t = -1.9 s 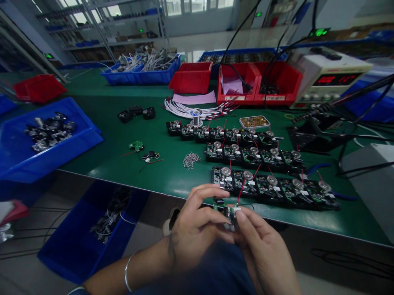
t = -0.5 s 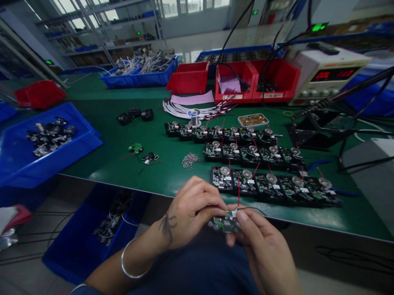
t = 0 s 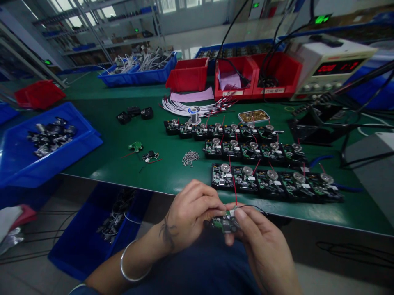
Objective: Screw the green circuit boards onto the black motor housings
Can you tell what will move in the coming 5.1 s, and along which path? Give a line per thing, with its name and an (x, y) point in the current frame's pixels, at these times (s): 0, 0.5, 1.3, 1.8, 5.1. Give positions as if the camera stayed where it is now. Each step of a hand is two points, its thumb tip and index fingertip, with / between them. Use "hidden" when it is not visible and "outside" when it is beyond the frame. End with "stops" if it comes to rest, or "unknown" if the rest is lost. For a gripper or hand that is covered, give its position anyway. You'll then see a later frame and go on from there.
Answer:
green circuit board with red and black wires: (225, 221) (232, 214) (236, 225) (243, 220) hidden
left hand: (225, 211)/(228, 211) (190, 165)/(189, 167) (235, 217)/(236, 217) (223, 210)/(237, 204) unknown
right hand: (233, 207)/(223, 209) (246, 202)/(235, 204) (244, 204)/(234, 211) (250, 201)/(238, 207) unknown

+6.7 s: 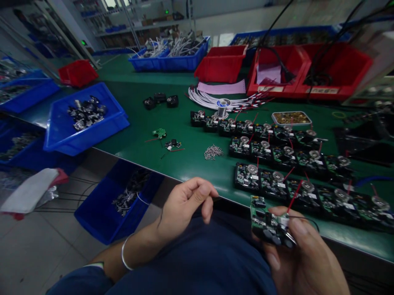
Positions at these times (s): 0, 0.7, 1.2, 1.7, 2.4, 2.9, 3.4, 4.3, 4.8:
green circuit board with red and black wires: (270, 225) (259, 223) (255, 220) (259, 219) (256, 217) (255, 215) (252, 220) (256, 214) (250, 213)
left hand: (210, 186)/(217, 196) (186, 195)/(192, 187) (208, 158)/(208, 160) (248, 213)/(255, 208) (232, 194)/(240, 195) (206, 158)/(205, 160) (241, 217)/(241, 223) (231, 194)/(236, 185) (182, 105)/(171, 97)
right hand: (283, 210)/(269, 212) (276, 212)/(260, 211) (269, 208)/(256, 209) (270, 207)/(258, 209) (266, 204)/(253, 207) (267, 205)/(253, 207) (261, 207)/(250, 209) (268, 206)/(256, 207) unknown

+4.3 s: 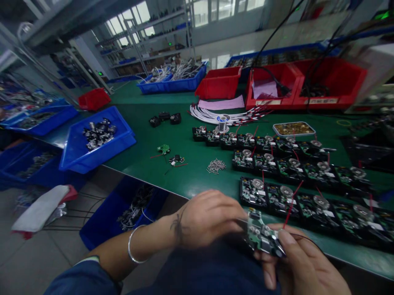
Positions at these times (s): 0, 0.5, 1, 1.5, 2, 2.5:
green circuit board with red and black wires: (262, 235) (255, 234) (249, 233) (243, 232) (219, 198) (220, 199)
black motor housing: (175, 119) (176, 117) (193, 149) (220, 191) (222, 197) (222, 199)
left hand: (233, 214)/(238, 203) (183, 122)/(173, 115) (195, 157)/(192, 136) (231, 255)/(238, 212) (219, 204)/(215, 200) (224, 207)/(215, 195)

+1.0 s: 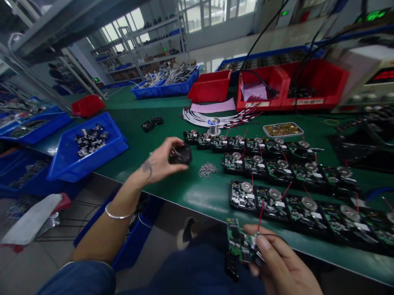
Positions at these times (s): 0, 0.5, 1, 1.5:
green circuit board with red and black wires: (234, 242) (229, 241) (206, 204) (208, 205)
black motor housing: (181, 155) (206, 198) (208, 204) (210, 206)
left hand: (184, 162)/(181, 142) (216, 265)/(222, 220) (207, 211)/(202, 207) (213, 214)/(204, 201)

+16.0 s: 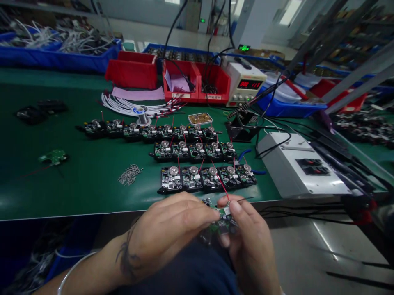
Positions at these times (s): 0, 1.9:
left hand: (206, 225)/(219, 218) (179, 215)/(185, 216)

